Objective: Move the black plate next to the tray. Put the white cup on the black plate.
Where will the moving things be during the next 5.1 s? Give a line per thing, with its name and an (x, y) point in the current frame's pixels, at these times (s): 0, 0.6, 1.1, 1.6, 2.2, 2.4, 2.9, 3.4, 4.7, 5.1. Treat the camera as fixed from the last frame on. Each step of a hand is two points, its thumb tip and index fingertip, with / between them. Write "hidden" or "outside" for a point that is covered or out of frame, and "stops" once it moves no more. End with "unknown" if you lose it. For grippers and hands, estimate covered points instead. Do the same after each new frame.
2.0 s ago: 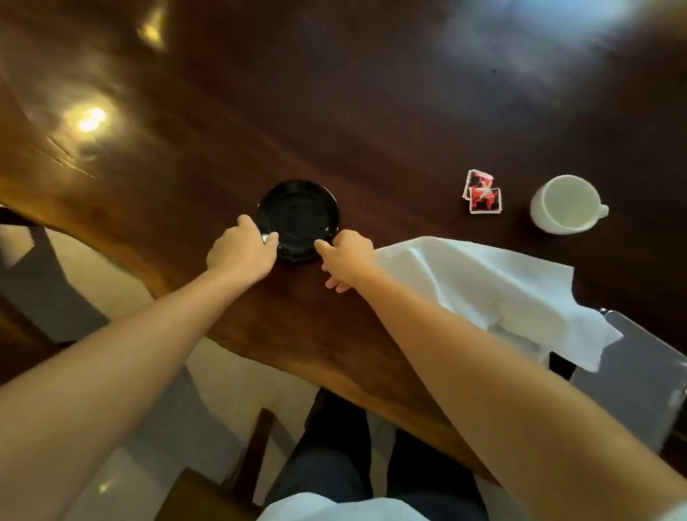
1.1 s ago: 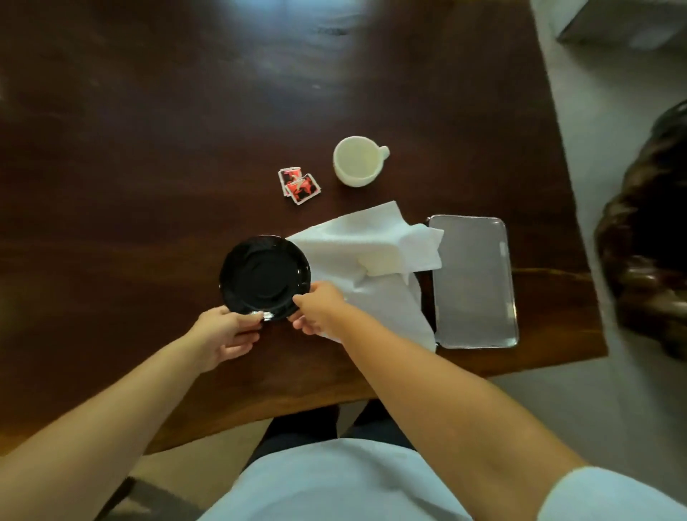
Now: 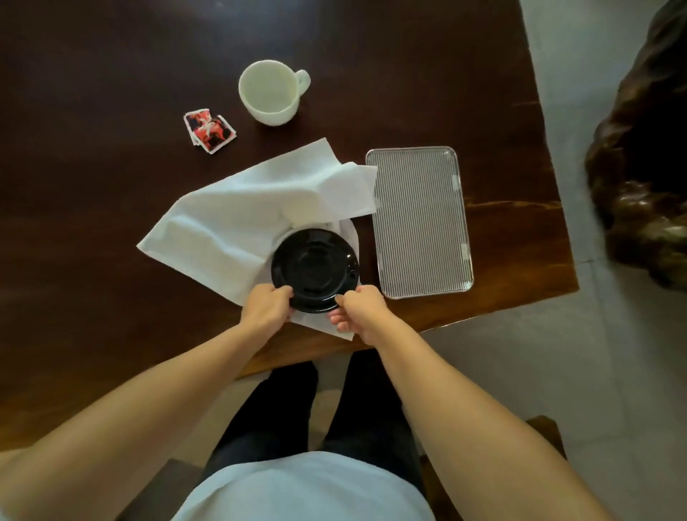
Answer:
black plate: (315, 270) (189, 280) (333, 284) (346, 261) (358, 245) stops
white cup: (269, 91) (269, 91) (269, 91) (269, 91) (269, 91) (269, 91) (269, 91) (269, 91) (320, 160) (348, 212)
white napkin: (268, 228) (209, 216) (206, 224) stops
left hand: (288, 290)/(295, 306) (166, 306)/(178, 314) (308, 307)/(310, 320) (323, 279)/(326, 291) (339, 261)/(333, 285) (320, 248)/(314, 273) (267, 197)/(270, 215) (277, 136)/(269, 129) (312, 175)/(306, 143) (339, 228)/(332, 198)
right hand: (341, 301)/(338, 299) (230, 298)/(228, 301) (355, 309)/(360, 309) (375, 284)/(381, 286) (399, 265)/(389, 277) (400, 258)/(390, 275) (330, 189)/(325, 205) (308, 78)/(303, 68) (334, 146)/(329, 164) (362, 199)/(359, 211)

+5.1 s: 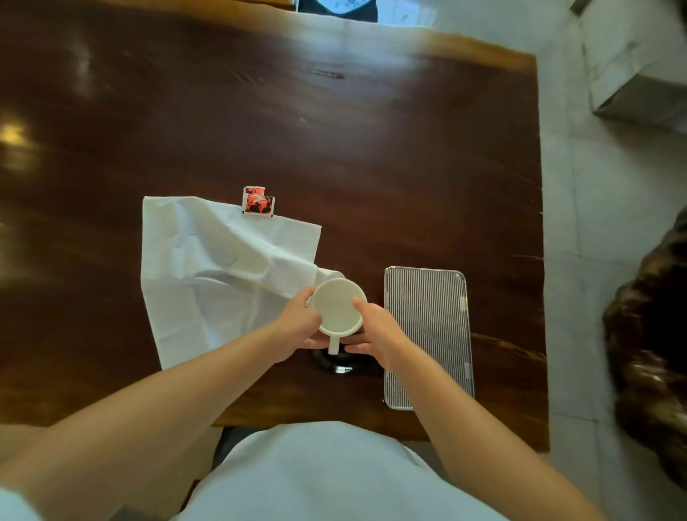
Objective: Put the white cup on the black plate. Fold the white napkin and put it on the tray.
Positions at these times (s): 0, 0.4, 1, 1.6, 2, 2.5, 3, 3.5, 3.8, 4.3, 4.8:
white cup: (338, 307) (344, 338) stops
white napkin: (225, 274) (225, 274) (225, 274) (225, 274) (226, 273) (219, 282) (217, 300) (185, 278) (177, 239) (83, 103) (177, 274)
left hand: (326, 319)/(330, 291) (333, 345)/(330, 320) (317, 331)/(324, 318) (312, 264)/(326, 262) (306, 264)/(330, 258) (276, 273)/(279, 267) (194, 243)/(187, 244) (53, 188)/(58, 187) outside/(13, 128) outside (30, 321)/(45, 329)
right hand: (353, 301)/(349, 308) (357, 331)/(360, 332) (365, 322)/(373, 318) (342, 272)/(348, 262) (334, 277)/(332, 271) (319, 255)/(300, 259) (303, 241)/(292, 247) (248, 212)/(250, 235) (261, 157)/(269, 184) (269, 47)/(272, 37) (263, 345)/(257, 345)

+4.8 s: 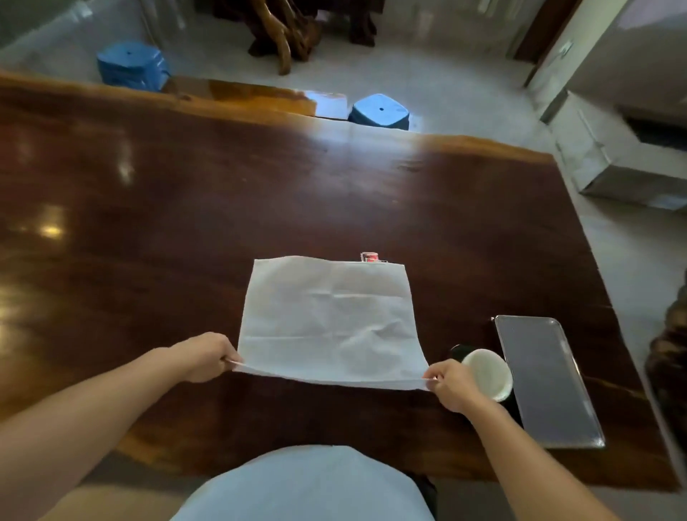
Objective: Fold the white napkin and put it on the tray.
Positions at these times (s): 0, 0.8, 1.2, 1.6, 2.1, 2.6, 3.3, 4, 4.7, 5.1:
white napkin: (331, 324) (325, 317) (322, 321) (324, 328) (325, 328) (323, 333) (337, 307) (343, 306) (349, 301) (347, 302)
left hand: (231, 366)/(238, 374) (236, 284)/(238, 293) (241, 278)/(241, 286) (244, 283)/(240, 289) (242, 334)/(235, 339) (240, 347)/(231, 347) (298, 263)/(295, 257) (356, 257)/(357, 250) (362, 259)/(356, 247) (355, 265)/(350, 251)
right hand: (426, 384)/(421, 384) (415, 277)/(416, 279) (399, 271)/(400, 275) (397, 285)/(401, 287) (406, 334)/(407, 339) (408, 362)/(416, 354) (392, 279)/(390, 273) (359, 262)/(361, 262) (359, 257)/(363, 262) (359, 258)/(353, 252)

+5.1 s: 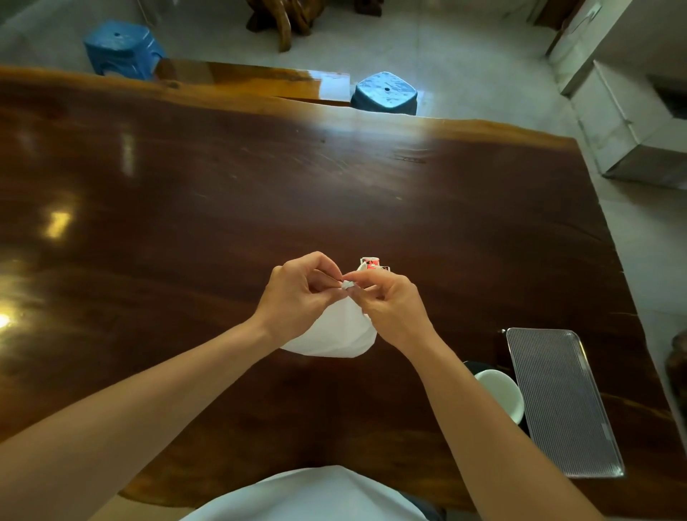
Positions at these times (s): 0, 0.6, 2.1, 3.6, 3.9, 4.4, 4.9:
white napkin: (340, 325) (359, 317) (359, 297) (334, 351) (333, 341) (341, 366) (347, 378)
left hand: (346, 292)/(339, 277) (336, 311)/(335, 301) (299, 259)/(301, 253) (285, 354)/(285, 353) (293, 313)/(288, 313) (294, 352)/(279, 353) (307, 360)/(308, 364)
right hand: (350, 284)/(343, 275) (390, 258)/(387, 254) (432, 268)/(435, 274) (381, 354)/(382, 355) (384, 325)/(383, 330) (373, 366)/(386, 364) (391, 370)/(394, 366)

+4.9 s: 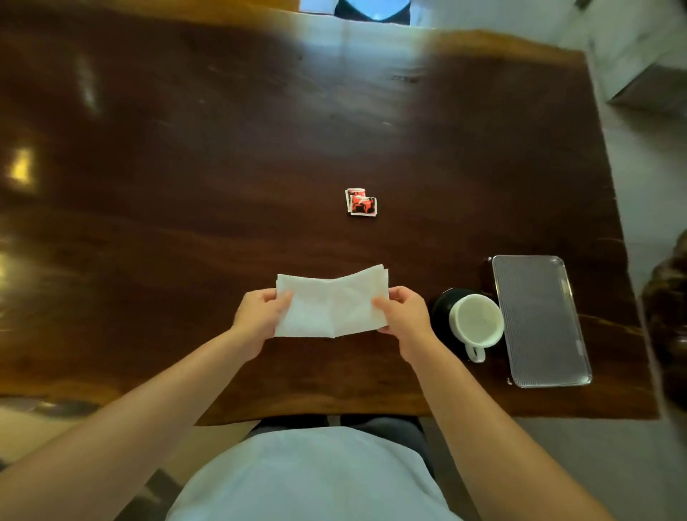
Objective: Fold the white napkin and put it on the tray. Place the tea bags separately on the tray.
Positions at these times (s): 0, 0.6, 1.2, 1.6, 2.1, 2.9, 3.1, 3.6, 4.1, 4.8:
white napkin: (332, 305) (348, 275) (361, 314) (398, 332) (481, 333) (561, 316) (548, 308) (529, 278) stops
left hand: (290, 289)/(292, 294) (319, 257)/(338, 263) (343, 257)/(353, 280) (385, 283)/(388, 302) (478, 295)/(477, 313) (572, 324)/(555, 319) (555, 317)/(542, 313) (533, 298)/(524, 290) (520, 282)/(503, 271) (393, 236)/(386, 227)
right hand: (375, 296)/(378, 292) (314, 307)/(324, 281) (395, 274)/(388, 284) (433, 304)/(427, 301) (524, 311)/(511, 321) (599, 321)/(589, 324) (592, 319)/(582, 315) (568, 298)/(561, 291) (553, 271)/(549, 265) (431, 227)/(422, 220)

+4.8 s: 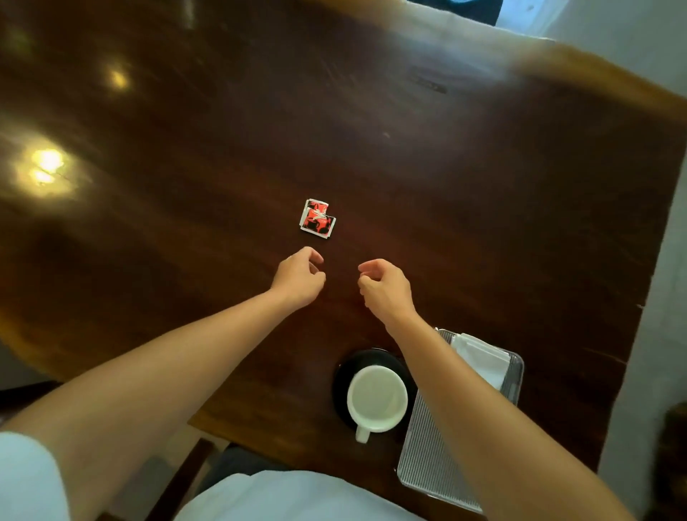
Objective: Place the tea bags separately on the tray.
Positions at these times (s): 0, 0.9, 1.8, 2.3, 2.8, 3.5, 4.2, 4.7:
red and black tea bag: (318, 222) (320, 237) (423, 362) (431, 417) (446, 452) (453, 453) (458, 420) (443, 419)
red and black tea bag: (316, 209) (310, 224) (367, 349) (419, 443) (418, 443) (442, 460) (453, 434) (457, 418)
left hand: (321, 272)/(320, 259) (309, 235)/(308, 220) (381, 372)/(370, 334) (429, 466)/(426, 454) (430, 472)/(442, 438) (454, 479)/(461, 461) (451, 420)/(441, 420) (442, 429)/(418, 429)
right hand: (362, 277)/(359, 264) (319, 243)/(322, 234) (427, 352)/(425, 336) (428, 420)/(426, 399) (449, 460)/(427, 415) (449, 462)/(439, 432) (459, 434)/(445, 420) (457, 437)/(457, 419)

